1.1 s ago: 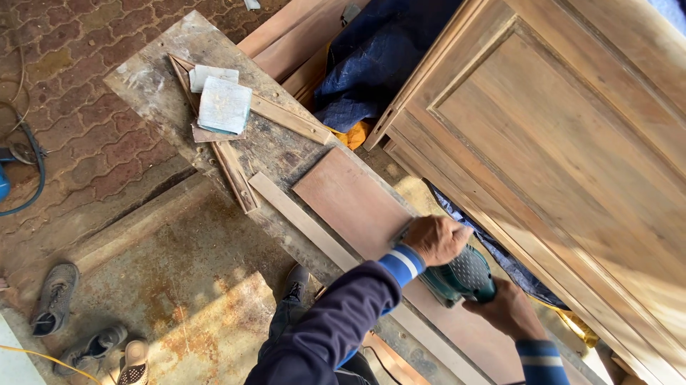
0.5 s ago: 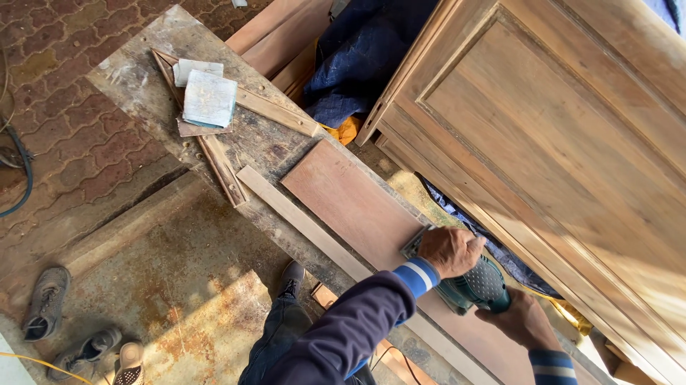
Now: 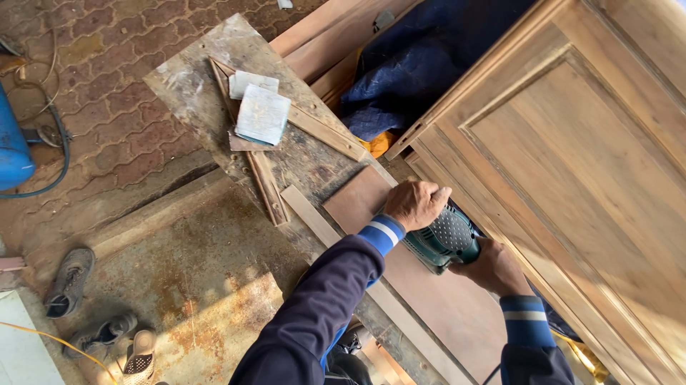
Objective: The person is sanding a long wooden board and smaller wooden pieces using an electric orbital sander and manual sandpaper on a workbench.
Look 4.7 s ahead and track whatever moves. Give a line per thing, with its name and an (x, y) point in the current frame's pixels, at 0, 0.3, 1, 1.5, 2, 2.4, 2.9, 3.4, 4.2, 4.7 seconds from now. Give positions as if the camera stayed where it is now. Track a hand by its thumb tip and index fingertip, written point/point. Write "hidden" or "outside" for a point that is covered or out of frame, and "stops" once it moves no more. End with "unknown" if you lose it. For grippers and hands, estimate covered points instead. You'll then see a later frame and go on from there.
teal electric orbital sander: (439, 234) (404, 191) (380, 170) (406, 198) (465, 272) (442, 226) (388, 171) (347, 177) (422, 263) (467, 334)
left hand: (449, 187)/(432, 203) (410, 142)/(396, 159) (384, 120)/(368, 139) (413, 146)/(395, 166) (483, 221)/(463, 235) (452, 175)/(434, 194) (390, 120)/(379, 139) (347, 129)/(340, 144) (430, 213)/(409, 232) (485, 290)/(466, 301)
right hand: (452, 268)/(465, 253) (419, 223)/(430, 209) (394, 204)/(407, 187) (417, 232)/(430, 218) (475, 304)/(488, 295) (454, 261)/(465, 248) (403, 205)/(413, 189) (366, 209)/(378, 191) (433, 296)/(443, 281) (472, 368)/(485, 354)

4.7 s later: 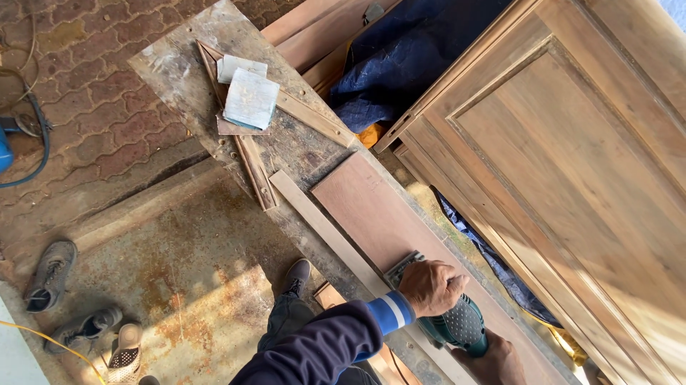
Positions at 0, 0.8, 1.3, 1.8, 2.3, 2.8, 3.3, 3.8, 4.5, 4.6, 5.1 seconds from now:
teal electric orbital sander: (448, 319) (353, 206) (356, 211) (430, 284) (437, 259) (374, 179) (387, 197) (434, 249) (379, 164) (389, 176) (459, 266)
left hand: (464, 275)/(447, 286) (358, 159)/(343, 179) (358, 165)/(341, 184) (453, 238)/(434, 250) (457, 215)/(435, 229) (385, 128)/(368, 148) (400, 145)/(381, 165) (453, 199)/(435, 214) (391, 115)/(374, 133) (400, 125)/(383, 144) (484, 220)/(464, 232)
right hand: (453, 352)/(465, 338) (366, 238)/(376, 222) (368, 244)/(377, 226) (439, 316)/(448, 301) (443, 291)/(454, 280) (383, 209)/(395, 197) (394, 227)/(403, 212) (440, 281)/(454, 274) (386, 197)/(401, 184) (395, 207)/(410, 197) (466, 299)/(481, 290)

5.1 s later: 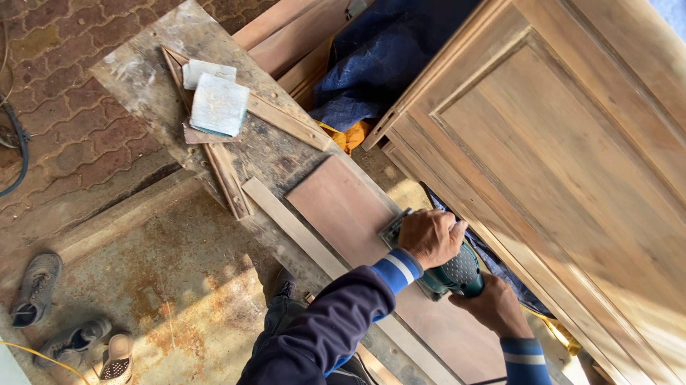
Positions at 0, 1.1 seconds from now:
teal electric orbital sander: (444, 266) outside
left hand: (466, 220)/(447, 232) outside
right hand: (452, 300)/(467, 290) outside

